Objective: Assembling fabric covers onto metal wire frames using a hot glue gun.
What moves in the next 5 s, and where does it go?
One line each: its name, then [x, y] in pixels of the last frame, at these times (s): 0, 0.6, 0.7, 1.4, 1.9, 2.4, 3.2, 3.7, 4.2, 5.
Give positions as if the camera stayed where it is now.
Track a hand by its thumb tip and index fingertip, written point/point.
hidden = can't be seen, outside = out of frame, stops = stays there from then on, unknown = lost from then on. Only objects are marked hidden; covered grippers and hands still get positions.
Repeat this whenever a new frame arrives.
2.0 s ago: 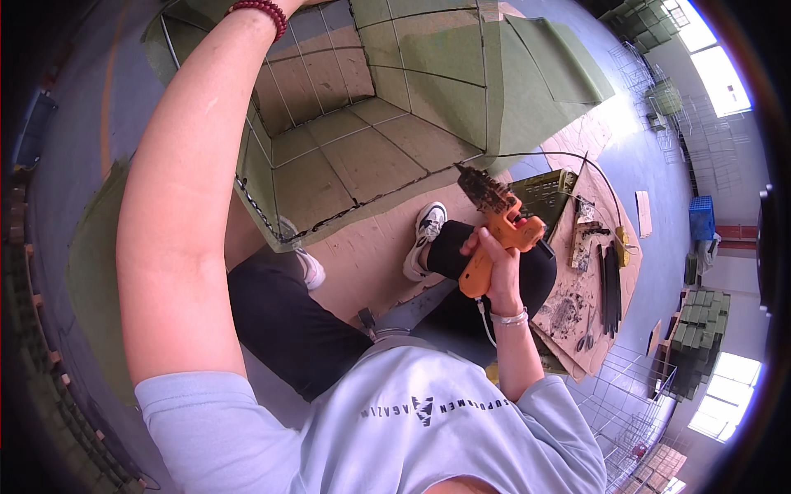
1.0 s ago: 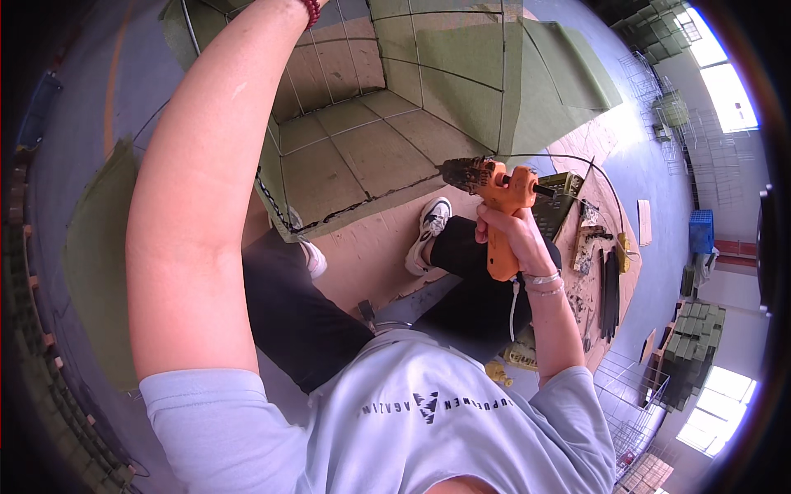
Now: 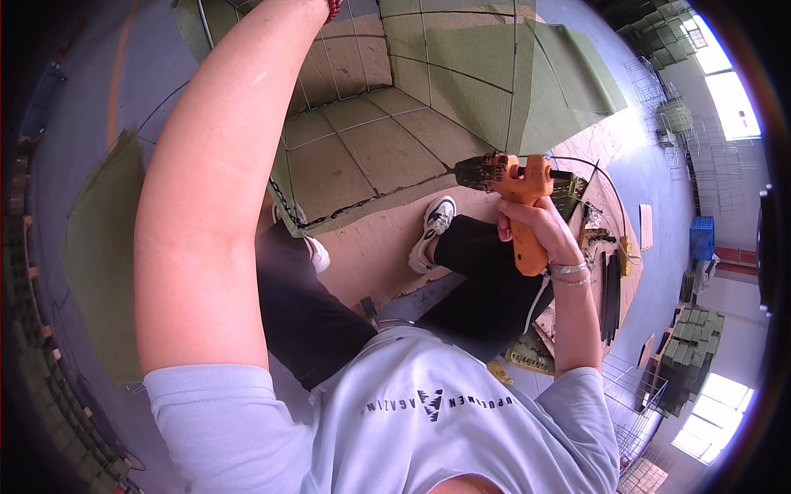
orange hot glue gun: [519, 190] [520, 213] [515, 215] [453, 239] [435, 239] [376, 237] [358, 194] [362, 194] stops
right hand: [502, 205]/[502, 201] [503, 222]/[500, 222] [500, 225]/[496, 225] [435, 255]/[432, 253] [411, 266]/[410, 257] [357, 260]/[356, 250] [328, 216]/[324, 193] [329, 217]/[328, 208] [331, 218]/[330, 220] [335, 221]/[333, 219]

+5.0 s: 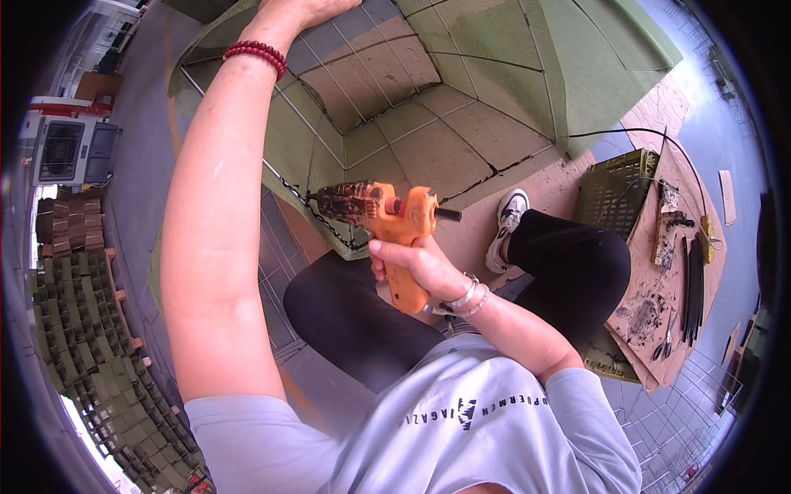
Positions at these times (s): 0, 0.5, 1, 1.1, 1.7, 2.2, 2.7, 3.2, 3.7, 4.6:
orange hot glue gun: [393, 221] [384, 219] [372, 200] [368, 199] [370, 196] [613, 228] [662, 303] [651, 257] [661, 266] [661, 266]
wire basket with green fabric cover: hidden hidden hidden hidden hidden [382, 92] [389, 69] [389, 68] [393, 53] [399, 105]
right hand: [372, 246]/[374, 242] [362, 245]/[363, 235] [348, 229]/[345, 198] [346, 228]/[342, 199] [345, 222]/[345, 214] [608, 258]/[587, 222] [665, 297]/[661, 282] [656, 264]/[646, 277] [530, 88]/[545, 95] [548, 46]/[560, 49]

